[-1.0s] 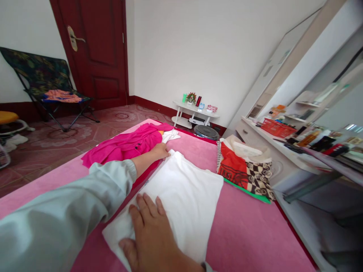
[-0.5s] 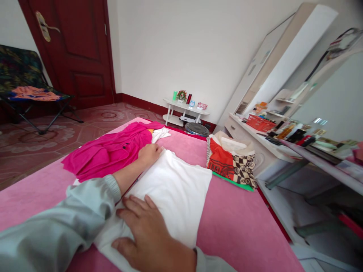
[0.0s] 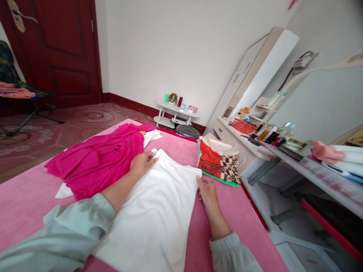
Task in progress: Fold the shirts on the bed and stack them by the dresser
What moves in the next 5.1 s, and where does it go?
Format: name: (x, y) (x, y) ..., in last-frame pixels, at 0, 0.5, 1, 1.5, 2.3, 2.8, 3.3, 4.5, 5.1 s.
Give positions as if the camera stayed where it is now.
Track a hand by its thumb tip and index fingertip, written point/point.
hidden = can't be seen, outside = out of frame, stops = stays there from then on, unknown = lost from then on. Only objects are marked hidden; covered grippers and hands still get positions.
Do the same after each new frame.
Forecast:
white T-shirt with blue lettering: (159, 208) (159, 205) (157, 208) (156, 213) (151, 216) (136, 212) (155, 213) (166, 208) (165, 211)
left hand: (157, 158)/(153, 160) (154, 153)/(151, 154) (152, 156)/(155, 150) (168, 174)/(166, 157) (102, 229)/(96, 227) (103, 234)/(81, 243) (95, 234)/(90, 230) (180, 174)/(186, 168) (182, 172)/(181, 172)
right hand: (199, 176)/(200, 178) (191, 170)/(194, 167) (192, 173)/(193, 163) (181, 177)/(189, 168) (156, 171)/(152, 167) (137, 168)/(139, 165) (166, 171)/(166, 168) (205, 181)/(200, 175) (201, 181)/(200, 171)

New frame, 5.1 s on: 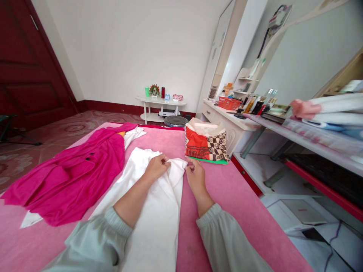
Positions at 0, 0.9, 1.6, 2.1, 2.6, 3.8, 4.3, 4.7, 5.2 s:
white T-shirt with blue lettering: (156, 206) (156, 203) (153, 206) (153, 206) (147, 207) (142, 210) (144, 208) stops
left hand: (168, 163)/(167, 164) (164, 161)/(163, 162) (162, 168)/(159, 156) (161, 164)/(158, 153) (162, 165)/(157, 154) (146, 167)/(151, 163) (137, 178)/(146, 169) (135, 179)/(144, 172) (137, 180)/(151, 167)
right hand: (189, 168)/(186, 158) (179, 163)/(179, 159) (178, 165)/(178, 163) (168, 165)/(170, 159) (168, 168)/(168, 160) (169, 169)/(166, 163) (162, 164)/(165, 162) (159, 155)/(157, 156) (166, 163)/(167, 157)

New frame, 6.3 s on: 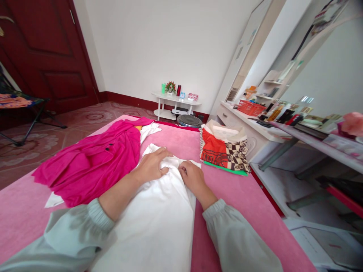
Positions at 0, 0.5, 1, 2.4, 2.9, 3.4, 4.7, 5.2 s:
white T-shirt with blue lettering: (155, 207) (157, 208) (161, 205) (140, 208) (133, 201) (157, 201) (162, 200) (162, 201)
left hand: (165, 167)/(173, 158) (165, 152)/(160, 159) (167, 166)/(170, 159) (97, 240)/(91, 239) (71, 223)/(63, 224) outside (162, 168)/(161, 155) (124, 196)/(132, 184)
right hand: (182, 169)/(180, 171) (176, 168)/(183, 165) (200, 172)/(199, 179) (137, 159)/(145, 158) (162, 132)/(161, 133) (203, 170)/(200, 163) (180, 170)/(187, 158) (189, 197)/(193, 182)

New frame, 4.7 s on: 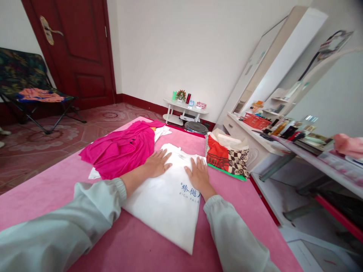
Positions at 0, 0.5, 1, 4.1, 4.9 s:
white T-shirt with blue lettering: (169, 190) (167, 197) (170, 195) (229, 147) (225, 144)
left hand: (172, 164)/(171, 153) (142, 180)/(148, 173) (146, 178)/(143, 172) (183, 170)/(184, 174) (183, 171)/(184, 174)
right hand: (186, 167)/(193, 158) (192, 190)/(197, 179) unknown

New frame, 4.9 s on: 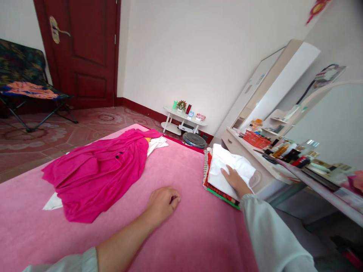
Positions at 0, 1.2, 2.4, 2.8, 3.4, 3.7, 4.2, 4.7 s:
white T-shirt with blue lettering: (229, 168) (239, 186) stops
magenta shirt: (99, 171) (90, 169) (241, 234) (190, 208) (163, 194) (152, 189) (160, 222) (160, 222)
left hand: (177, 200)/(178, 204) (125, 162)/(125, 152) (179, 244)/(200, 176) unknown
right hand: (221, 171)/(226, 167) (176, 201)/(174, 193) unknown

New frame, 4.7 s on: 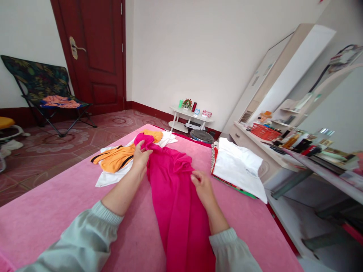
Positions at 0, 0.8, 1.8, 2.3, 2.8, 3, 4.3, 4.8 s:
magenta shirt: (178, 196) (183, 204) (184, 196) (184, 211) (184, 177) (183, 184) (178, 164) (162, 196)
left hand: (154, 152)/(147, 141) (129, 128)/(128, 120) (154, 152)/(153, 150) (152, 178)/(161, 174) (153, 122)/(155, 112) (148, 183)/(155, 183) (135, 140)/(136, 144) (99, 158)/(91, 172)
right hand: (193, 176)/(192, 172) (218, 186)/(219, 185) (239, 165)/(241, 165) unknown

